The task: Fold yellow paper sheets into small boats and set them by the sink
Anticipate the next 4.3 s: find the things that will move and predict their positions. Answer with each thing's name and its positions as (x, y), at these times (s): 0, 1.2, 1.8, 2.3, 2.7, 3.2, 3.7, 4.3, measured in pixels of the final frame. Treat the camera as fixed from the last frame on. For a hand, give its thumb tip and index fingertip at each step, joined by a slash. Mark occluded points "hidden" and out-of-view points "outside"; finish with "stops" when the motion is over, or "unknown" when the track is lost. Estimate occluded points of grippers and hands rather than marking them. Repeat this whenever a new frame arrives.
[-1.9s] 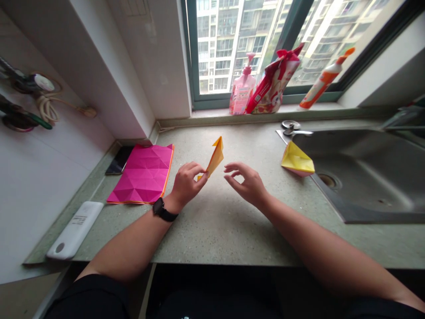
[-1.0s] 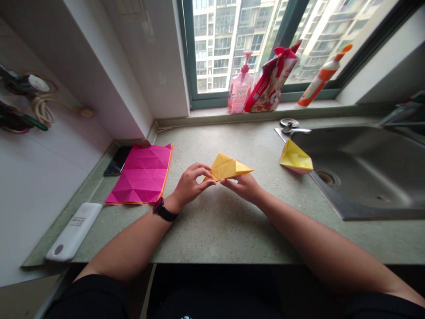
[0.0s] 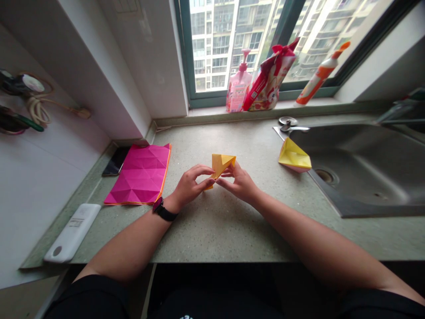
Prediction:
golden yellow folded paper: (222, 165) (213, 173) (218, 166) (215, 169) (216, 173) (215, 180) (212, 182) (212, 183)
left hand: (216, 179)/(215, 175) (200, 171)/(205, 166) (203, 172)/(207, 165) (202, 168)/(203, 167) (201, 175)/(205, 173) (215, 191)/(217, 178) (216, 193)/(214, 171) (217, 193)/(213, 170)
right hand: (214, 182)/(219, 168) (224, 173)/(220, 161) (233, 165)/(224, 159) (227, 165)/(224, 163) (227, 170)/(225, 166) (224, 176)/(221, 174) (215, 190)/(209, 172) (214, 188)/(210, 171)

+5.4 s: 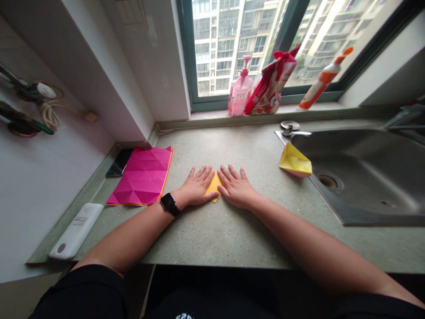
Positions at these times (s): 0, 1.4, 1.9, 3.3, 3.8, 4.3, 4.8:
golden yellow folded paper: (214, 185) (213, 185) (213, 184) (213, 194) stops
left hand: (219, 194)/(216, 173) (213, 206)/(220, 188) (208, 191)/(212, 190) (205, 184)/(205, 188) (206, 181)/(203, 183) (208, 185)/(212, 180) (211, 189)/(213, 184)
right hand: (217, 187)/(216, 172) (222, 184)/(217, 184) (219, 194)/(212, 184) (219, 185)/(220, 189) (218, 181)/(218, 182) (217, 181)/(214, 182) (214, 187)/(213, 179)

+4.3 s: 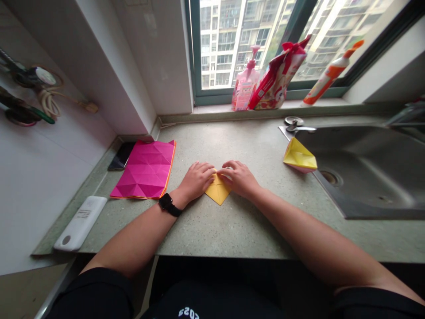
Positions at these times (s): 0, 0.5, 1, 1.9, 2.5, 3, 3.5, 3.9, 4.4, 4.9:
left hand: (213, 179)/(216, 174) (216, 183)/(217, 179) (214, 183)/(216, 180) (214, 186)/(217, 187) (199, 188)/(199, 192) (214, 194)/(221, 185) (214, 198)/(220, 186) (214, 195)/(219, 187) (212, 196)/(219, 189) (200, 188)/(197, 191)
right hand: (221, 175)/(218, 176) (218, 181)/(217, 173) (232, 182)/(232, 164) (219, 181)/(217, 175) (218, 181)/(218, 175) (219, 180)/(218, 175) (221, 182)/(218, 172) (232, 182)/(230, 165) (224, 180)/(221, 173) (224, 181)/(221, 173)

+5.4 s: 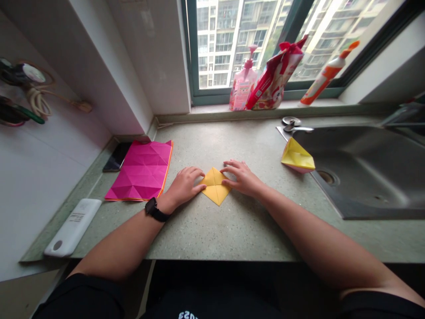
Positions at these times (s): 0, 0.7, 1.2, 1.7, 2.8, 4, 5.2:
golden yellow folded paper: (216, 186) (213, 183) (210, 181) (213, 183) (218, 164) (214, 177) (213, 178)
left hand: (204, 187)/(205, 180) (205, 182)/(205, 164) (211, 188)/(203, 157) (208, 183)/(208, 181) (204, 174)/(200, 175) (198, 178)/(198, 182) (203, 187)/(209, 181)
right hand: (223, 182)/(220, 175) (223, 179)/(223, 181) (222, 181)/(222, 184) (220, 183)/(220, 181) (222, 178)/(220, 163) (229, 174)/(221, 176) (223, 185)/(213, 180)

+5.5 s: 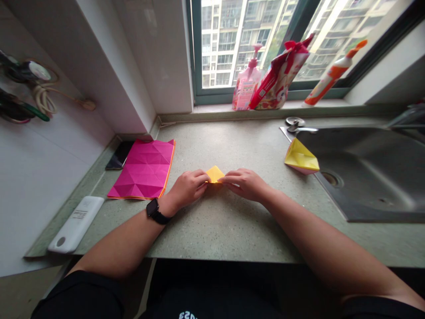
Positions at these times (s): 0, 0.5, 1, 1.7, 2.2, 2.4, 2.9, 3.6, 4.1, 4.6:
left hand: (207, 185)/(211, 186) (208, 183)/(210, 186) (209, 180)/(206, 182) (212, 182)/(215, 182) (215, 185)/(216, 182) (213, 185)/(216, 182) (213, 186)/(215, 182) (215, 186)/(216, 180) (209, 186)/(206, 170) (197, 179)/(199, 165)
right hand: (225, 184)/(218, 184) (224, 185)/(223, 188) (220, 179)/(222, 182) (221, 177)/(220, 175) (215, 184)/(219, 178) (216, 185)/(218, 177) (230, 187)/(228, 169) (219, 186)/(213, 187) stops

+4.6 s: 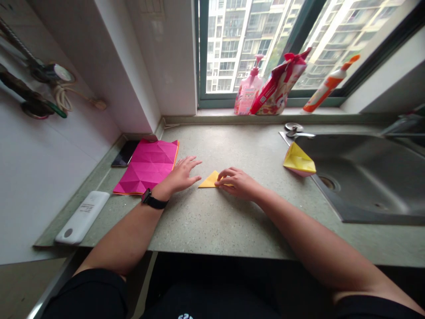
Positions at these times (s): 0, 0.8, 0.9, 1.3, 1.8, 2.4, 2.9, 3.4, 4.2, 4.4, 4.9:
golden yellow folded paper: (213, 181) (217, 181) (218, 181) (217, 180) (214, 180) (217, 180) (219, 175) (218, 177) (220, 169) (219, 173) (216, 178)
left hand: (200, 178)/(202, 165) (212, 186)/(216, 176) (212, 186)/(216, 176) (211, 186)/(215, 176) (200, 186)/(204, 171) (214, 187)/(215, 180) (216, 182)/(216, 174) (211, 175)/(213, 171) (210, 169)/(211, 168) (211, 172)/(210, 171) (212, 179)/(213, 174)
right hand: (219, 187)/(215, 188) (220, 187)/(219, 172) (226, 187)/(224, 168) (225, 181)/(221, 174) (223, 185)/(219, 176) (223, 185)/(218, 175) (224, 179)/(219, 174) (224, 177)/(219, 163) (231, 168)/(227, 168) (226, 172)/(226, 174) (222, 176)/(218, 174)

